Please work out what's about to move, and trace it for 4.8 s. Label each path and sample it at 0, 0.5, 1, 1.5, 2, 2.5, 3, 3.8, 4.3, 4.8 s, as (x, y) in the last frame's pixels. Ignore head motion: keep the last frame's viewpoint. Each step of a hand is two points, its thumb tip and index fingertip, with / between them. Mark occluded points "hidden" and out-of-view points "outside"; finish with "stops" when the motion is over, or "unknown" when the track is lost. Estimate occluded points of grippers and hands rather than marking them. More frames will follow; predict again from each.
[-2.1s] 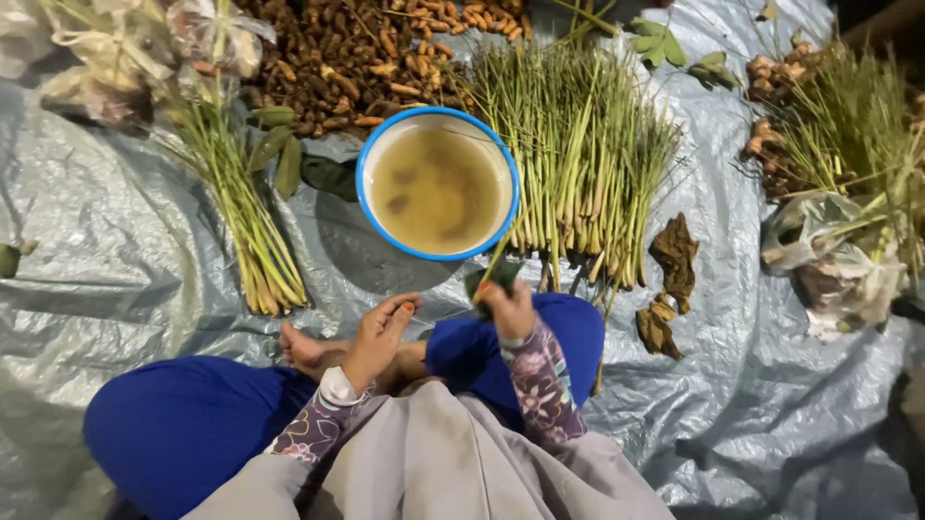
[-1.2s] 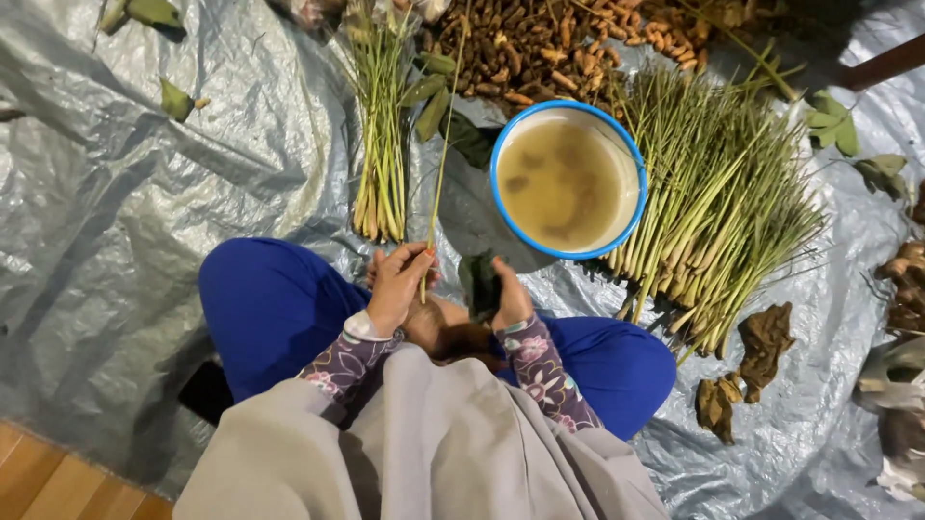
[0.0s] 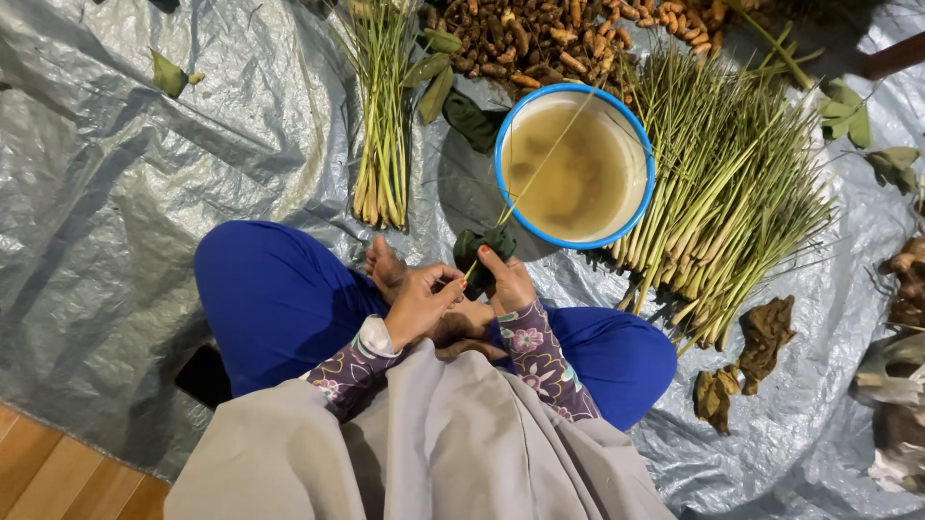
dark green cloth: (481, 254) (494, 247) (495, 253) (503, 256) (508, 251) (531, 244) (526, 214) (519, 203) (506, 197) (605, 223)
lemongrass stalk: (526, 185) (529, 210) (516, 223) (512, 224) (507, 211) (482, 196) (501, 198) (489, 195) (483, 183) (462, 155)
left hand: (464, 281)/(465, 278) (461, 293)/(463, 288) (471, 263)/(474, 266) (479, 261)/(464, 233) (462, 264)/(468, 241) (446, 248)/(455, 242) (455, 260)/(464, 253) (456, 256)/(469, 248) (454, 257)/(468, 248) (433, 239)/(444, 227)
right hand: (479, 249)/(478, 244) (493, 240)/(493, 234) (490, 254)/(489, 244) (492, 255)/(484, 271) (510, 238)/(498, 245) (521, 228)/(518, 230) (499, 208)/(504, 199) (497, 201)/(497, 203) (486, 196)/(488, 203) (601, 191)/(603, 195)

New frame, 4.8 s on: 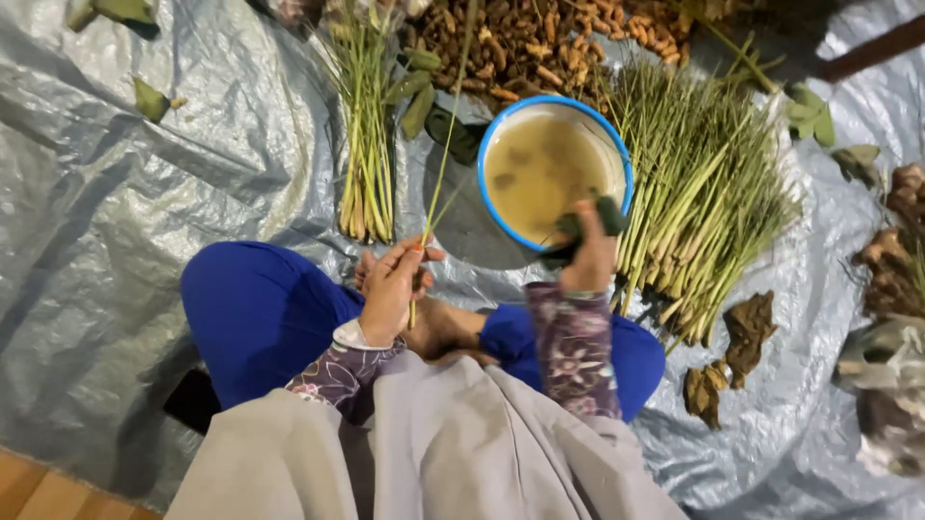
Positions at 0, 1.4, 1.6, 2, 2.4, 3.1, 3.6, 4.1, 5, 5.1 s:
dark green cloth: (585, 227) (624, 301) (514, 264) (448, 253) (469, 239) (483, 231) (498, 228) (522, 217) (564, 200) (567, 199)
lemongrass stalk: (442, 166) (459, 163) (460, 175) (463, 186) (483, 213) (490, 218) (501, 225) (504, 232) (503, 240) (502, 242)
left hand: (418, 250)/(428, 238) (443, 251)/(446, 235) (448, 255)/(446, 245) (443, 266)/(443, 258) (449, 283)/(453, 272) (466, 264)/(472, 254) (451, 269)/(462, 269) (438, 282)/(445, 281) (416, 292)/(423, 286) (416, 293)/(423, 290)
right hand: (580, 197)/(582, 200) (644, 284)/(631, 269) (542, 236)/(521, 231) (448, 241)/(442, 244) (471, 215)/(463, 218) (490, 209)/(485, 210) (512, 204)/(506, 210) (540, 191)/(532, 194) (588, 178)/(583, 175) (590, 183)/(586, 179)

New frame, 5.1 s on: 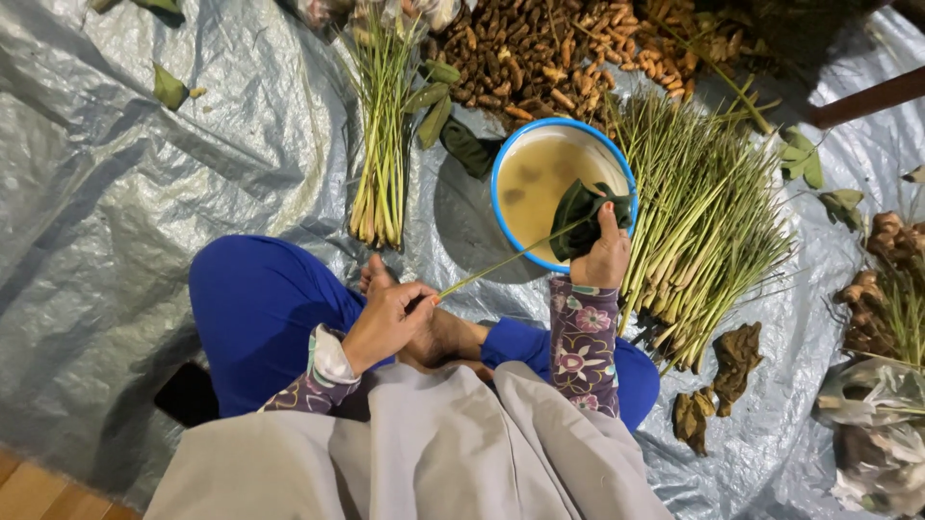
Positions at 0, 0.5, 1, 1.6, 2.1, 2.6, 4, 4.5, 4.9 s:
dark green cloth: (584, 218) (614, 209) (566, 241) (461, 258) (457, 270) (459, 282) (495, 271) (459, 269) (458, 275)
lemongrass stalk: (520, 254) (520, 252) (410, 167) (448, 157) (423, 154) (413, 154) (413, 177) (454, 180) (425, 172)
left hand: (434, 298)/(441, 296) (430, 292)/(436, 288) (413, 195)/(420, 194) (453, 204)/(456, 206) (436, 187)/(440, 188) (424, 183)/(426, 184) (419, 190)/(419, 192) (456, 217)/(457, 217) (436, 191)/(437, 194)
right hand: (607, 204)/(603, 200) (642, 198)/(636, 190) (602, 215)/(582, 207) (462, 224)/(469, 247) (443, 241)/(458, 270) (445, 255)/(455, 285) (507, 240)/(494, 248) (462, 230)/(463, 258) (456, 247)/(461, 277)

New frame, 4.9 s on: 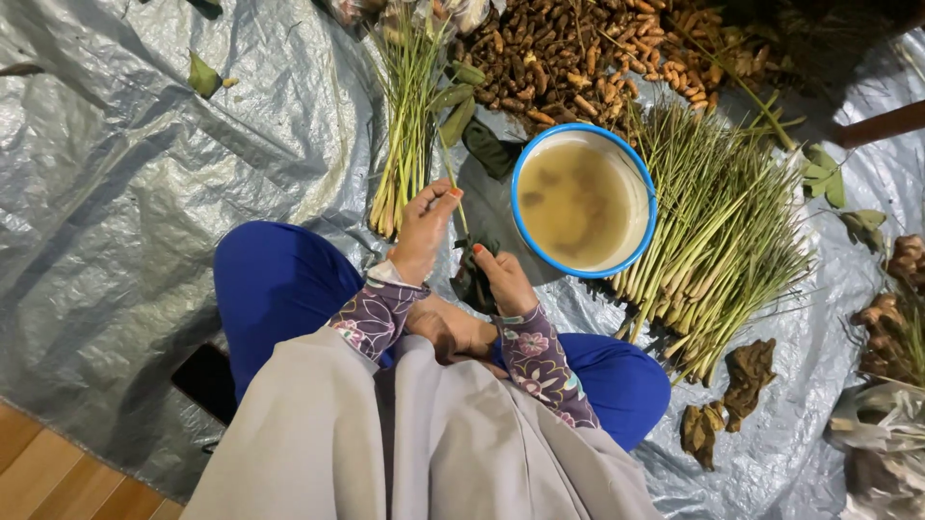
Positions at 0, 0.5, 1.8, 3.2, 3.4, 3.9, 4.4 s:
dark green cloth: (474, 274) (483, 284) (504, 275) (487, 287) (482, 292) (490, 270) (511, 281)
lemongrass stalk: (448, 170) (430, 168) (469, 169) (432, 158) (432, 157) (451, 153) (446, 158)
left hand: (458, 190)/(458, 193) (438, 183)/(436, 185) (471, 205)/(473, 205) (441, 176)/(441, 175) (441, 175)/(441, 174) (469, 216)/(465, 192) (452, 213)/(451, 198)
right hand: (473, 246)/(477, 277) (474, 262)/(477, 287) (531, 249)/(503, 243) (482, 265)/(478, 276) (480, 271)/(479, 276) (486, 274)/(490, 284) (531, 258)/(519, 251)

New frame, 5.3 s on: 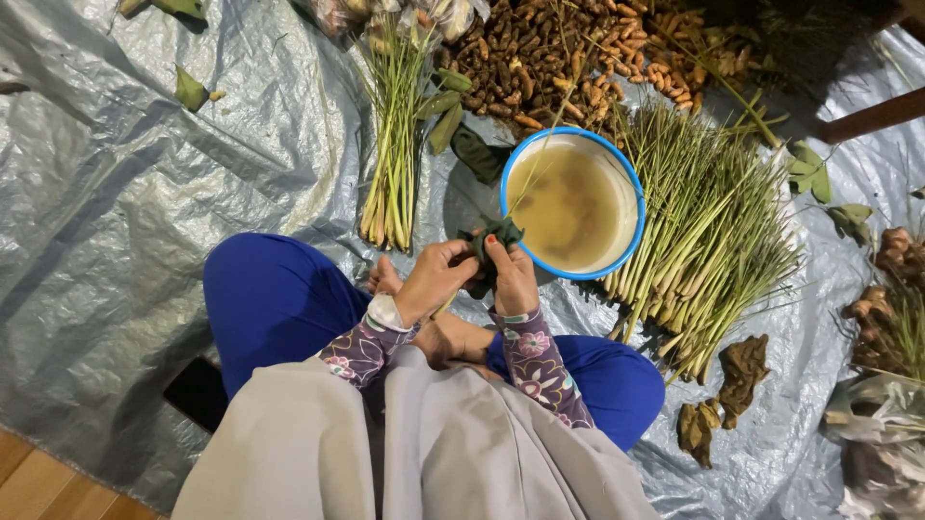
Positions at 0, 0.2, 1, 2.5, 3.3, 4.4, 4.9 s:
dark green cloth: (488, 251) (496, 248) (536, 240) (638, 221) (435, 284) (494, 231) (467, 257)
lemongrass stalk: (519, 199) (528, 203) (535, 237) (524, 233) (473, 123) (475, 129) (454, 143)
left hand: (482, 262)/(489, 256) (476, 270)/(486, 260) (460, 288)/(471, 278) (438, 275)/(447, 275) (469, 180)/(468, 182) (471, 199)/(471, 194) (467, 206)/(461, 201)
right hand: (491, 234)/(483, 231) (504, 228)/(496, 226) (553, 221)/(549, 216) (675, 208)/(661, 190) (413, 310)/(435, 287) (520, 208)/(500, 198) (468, 220)/(461, 226)

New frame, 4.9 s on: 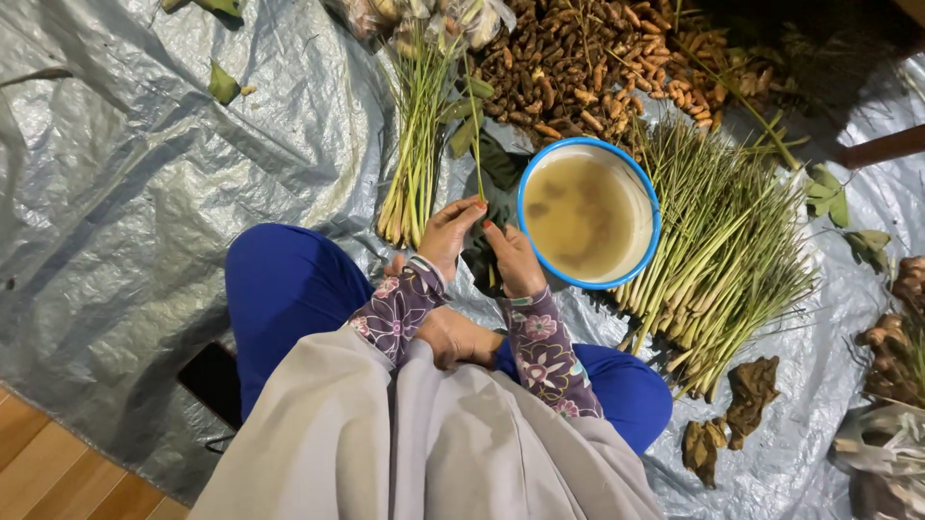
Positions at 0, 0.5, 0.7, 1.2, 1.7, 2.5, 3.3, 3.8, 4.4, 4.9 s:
dark green cloth: (483, 257) (482, 265) (485, 271) (484, 274) (498, 278) (500, 291) (479, 273) (484, 279) (490, 288) (492, 293)
lemongrass stalk: (477, 144) (446, 144) (440, 142) (423, 154) (409, 144) (453, 148) (489, 175) (462, 156) (443, 164) (440, 163)
left hand: (486, 207)/(481, 202) (471, 188)/(465, 187) (465, 187)/(459, 187) (455, 186)/(450, 188) (438, 173)/(435, 176) (479, 200)/(471, 197) (498, 226)/(490, 223) (489, 212)/(480, 211) (470, 197)/(460, 201) (464, 193)/(454, 197)
right hand: (486, 221)/(478, 227) (480, 242)/(477, 250) (481, 247)/(476, 250) (484, 260)/(486, 247) (503, 262)/(502, 248) (502, 263)/(491, 278) (490, 250)/(483, 272) (480, 254)/(483, 280) (489, 266)/(490, 286) (489, 271)/(488, 271)

